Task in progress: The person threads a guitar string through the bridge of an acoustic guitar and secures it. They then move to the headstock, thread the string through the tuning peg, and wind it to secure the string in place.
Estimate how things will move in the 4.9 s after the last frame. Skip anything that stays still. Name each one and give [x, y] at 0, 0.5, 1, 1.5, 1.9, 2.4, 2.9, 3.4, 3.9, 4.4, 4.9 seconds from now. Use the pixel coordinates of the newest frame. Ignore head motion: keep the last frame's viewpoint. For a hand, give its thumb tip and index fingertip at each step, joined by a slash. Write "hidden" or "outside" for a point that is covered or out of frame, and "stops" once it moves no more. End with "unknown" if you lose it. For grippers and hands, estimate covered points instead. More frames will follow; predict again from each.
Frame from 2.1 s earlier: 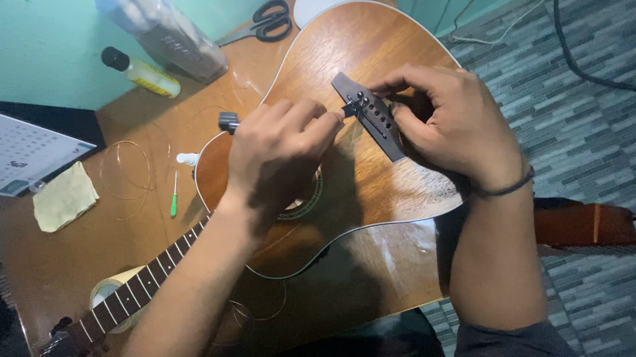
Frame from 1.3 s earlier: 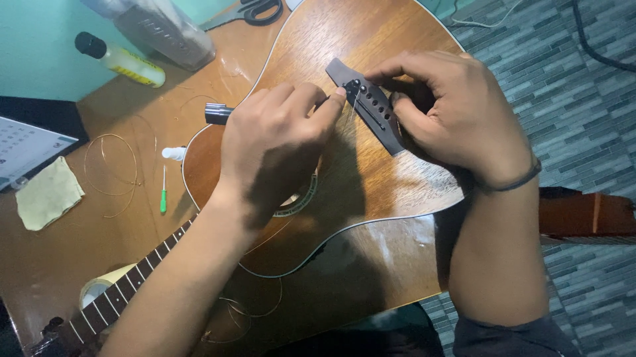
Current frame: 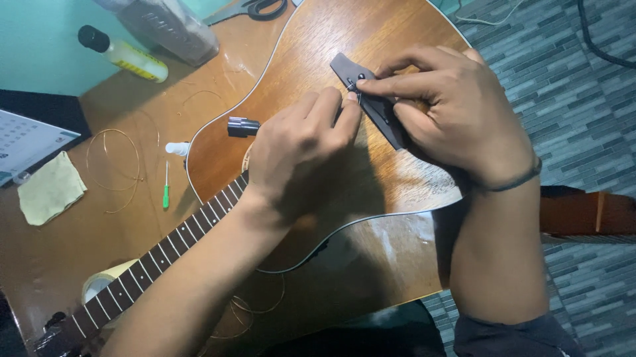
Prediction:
black string winder: [250, 127] [265, 146] [269, 148] [255, 133] [79, 137] [130, 193] [126, 182] [130, 215] stops
small green screwdriver: [166, 186] [166, 186] [166, 186] [166, 186] [166, 186] [166, 194] [171, 190] [180, 184] [304, 100] [343, 104] [337, 103]
left hand: [329, 103]/[339, 120] [345, 104]/[351, 131] [346, 100]/[353, 125] [343, 109]/[350, 107] [90, 135]/[94, 108] [113, 206]/[128, 192] [124, 204]/[129, 198] [100, 261]/[160, 204] [279, 112]/[289, 112] [318, 119]/[313, 128] [323, 113]/[313, 123]
right hand: [399, 89]/[361, 91] [394, 90]/[360, 91] [395, 94]/[357, 91] [396, 98]/[362, 87] [385, 100]/[364, 69] [160, 199]/[156, 197] [154, 198]/[162, 196] [146, 215]/[164, 210] [390, 66]/[398, 54] [400, 90]/[382, 70] [409, 87]/[387, 75]

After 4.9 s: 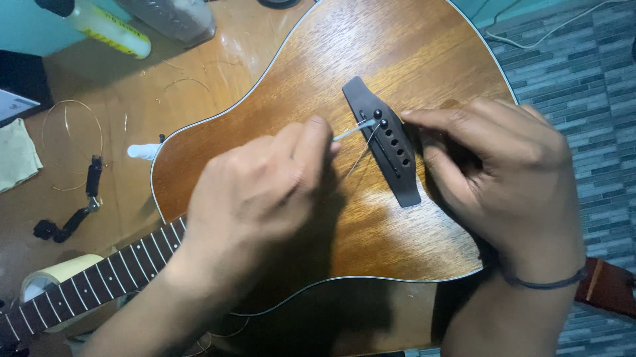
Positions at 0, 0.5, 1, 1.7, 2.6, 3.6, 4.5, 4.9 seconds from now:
small green screwdriver: [343, 135] [348, 142] [355, 134] [358, 134] [368, 129] [374, 125] [347, 140] [344, 131]
left hand: [323, 154]/[309, 166] [328, 155]/[308, 164] [341, 140]/[307, 160] [344, 138]/[309, 182] [358, 132]/[322, 165] [363, 135]/[346, 170] [354, 166]/[326, 185] [345, 166]/[328, 171]
right hand: [431, 139]/[409, 122] [429, 140]/[408, 122] [424, 136]/[409, 119] [426, 137]/[409, 122] [431, 141]/[409, 131] [429, 135]/[406, 126] [382, 124]/[390, 111] [391, 112]/[401, 107]

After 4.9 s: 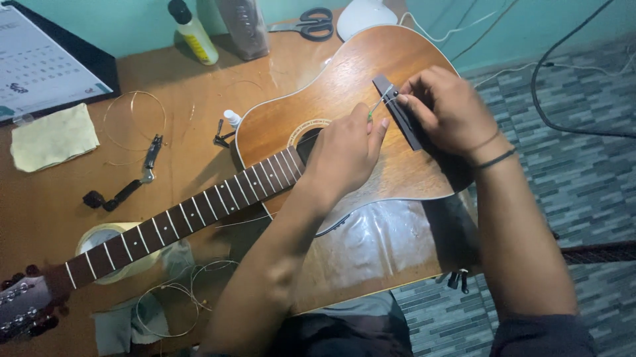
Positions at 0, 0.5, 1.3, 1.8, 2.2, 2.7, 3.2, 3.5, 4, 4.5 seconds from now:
small green screwdriver: [373, 111] [383, 102] [384, 108] [383, 110] [383, 112] [371, 120] [376, 119] [379, 119] [371, 118] [361, 123]
left hand: [385, 120]/[366, 132] [381, 108]/[370, 133] [381, 104]/[366, 125] [383, 109]/[367, 124] [383, 114]/[374, 127] [373, 132]/[363, 122] [353, 138]/[360, 149] [374, 123]/[366, 138] [364, 128]/[357, 128] [353, 134]/[347, 135]
right hand: [403, 98]/[407, 96] [418, 82]/[418, 76] [421, 87]/[418, 88] [419, 97]/[418, 97] [414, 113]/[400, 95] [415, 113]/[394, 103] [414, 113]/[392, 102] [403, 105]/[402, 91] [401, 104]/[400, 92] [407, 89]/[409, 89]

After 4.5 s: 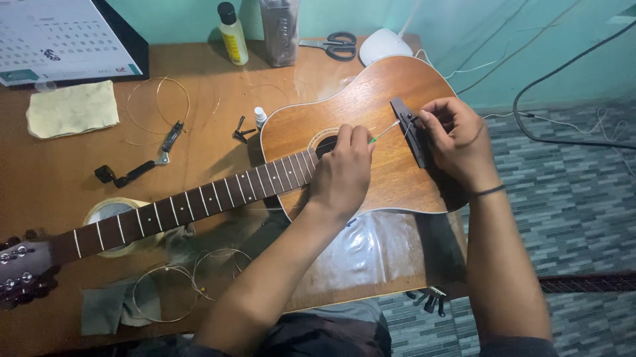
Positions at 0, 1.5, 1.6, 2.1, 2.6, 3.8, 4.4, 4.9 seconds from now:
small green screwdriver: [378, 137] [214, 141] [206, 146] [186, 145] stops
black bridge pin: [416, 119] [217, 133] stops
thin metal guitar string: [287, 201] [287, 201] [287, 201] hidden hidden [414, 157] [190, 292] outside
left hand: [371, 145]/[366, 145] [167, 142]/[184, 146] [178, 159]/[183, 158] [374, 159]/[352, 157] [401, 126]/[386, 127] [430, 302]/[431, 277] outside outside/[72, 356]
right hand: [421, 113]/[423, 113] [215, 134]/[211, 129] [208, 132]/[204, 120] [435, 108]/[437, 104] [423, 121]/[422, 113] [413, 150]/[415, 146] [264, 211]/[279, 202] [227, 242]/[180, 200]

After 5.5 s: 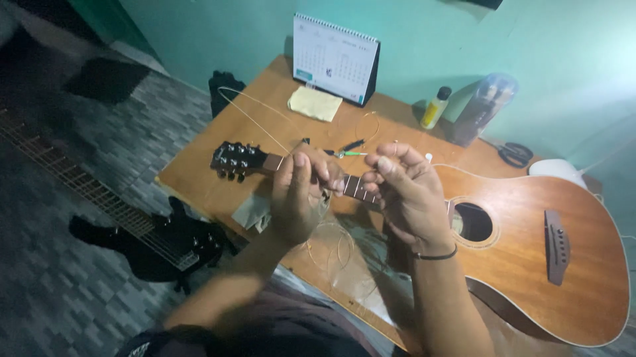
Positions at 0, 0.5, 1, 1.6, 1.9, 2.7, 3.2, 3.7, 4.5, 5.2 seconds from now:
thin metal guitar string: [290, 152] [331, 185] [337, 200] [336, 188] [329, 184] [342, 178] [342, 178] [343, 174] [354, 206] [350, 206]
left hand: [297, 155]/[325, 177] [279, 148]/[299, 184] [295, 187]/[308, 206] [307, 200]/[326, 202] [314, 187]/[313, 178] [338, 184]/[331, 176] [303, 169]/[309, 174] [314, 165]/[315, 163] [309, 185]/[318, 215] [333, 191]/[334, 208]
right hand: [382, 163]/[381, 149] [365, 187]/[370, 183] [383, 186]/[387, 183] [357, 177]/[354, 158] [355, 181]/[348, 178] [355, 184]/[347, 183] [379, 176]/[371, 176] [377, 167]/[374, 160] [383, 174]/[377, 175] [370, 197]/[359, 194]

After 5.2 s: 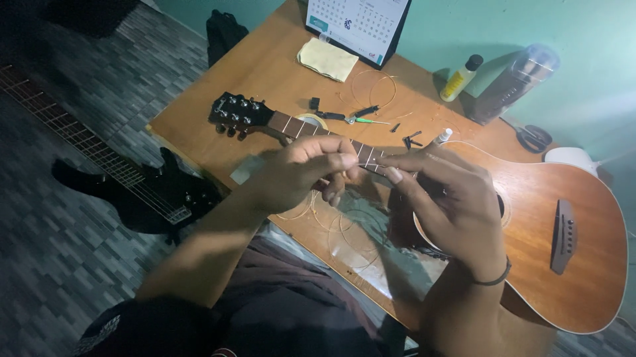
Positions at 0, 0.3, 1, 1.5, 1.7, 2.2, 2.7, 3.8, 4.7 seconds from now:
thin metal guitar string: [370, 178] [357, 156] [358, 148] [352, 144] [342, 145] [336, 141] [310, 133] [342, 143] [340, 142]
left hand: [351, 159]/[349, 179] [310, 128]/[310, 144] [307, 130]/[307, 146] [307, 116]/[307, 138] [304, 110]/[306, 129] [288, 101]/[291, 117] [277, 97]/[278, 110] [302, 106]/[300, 123] [301, 103]/[305, 117]
right hand: [394, 171]/[382, 166] [421, 165]/[423, 172] [479, 156]/[472, 175] [453, 157]/[449, 172] [407, 166]/[408, 169] [366, 175]/[366, 179] [343, 178]/[348, 182] [452, 145]/[443, 160] [385, 151]/[391, 135]

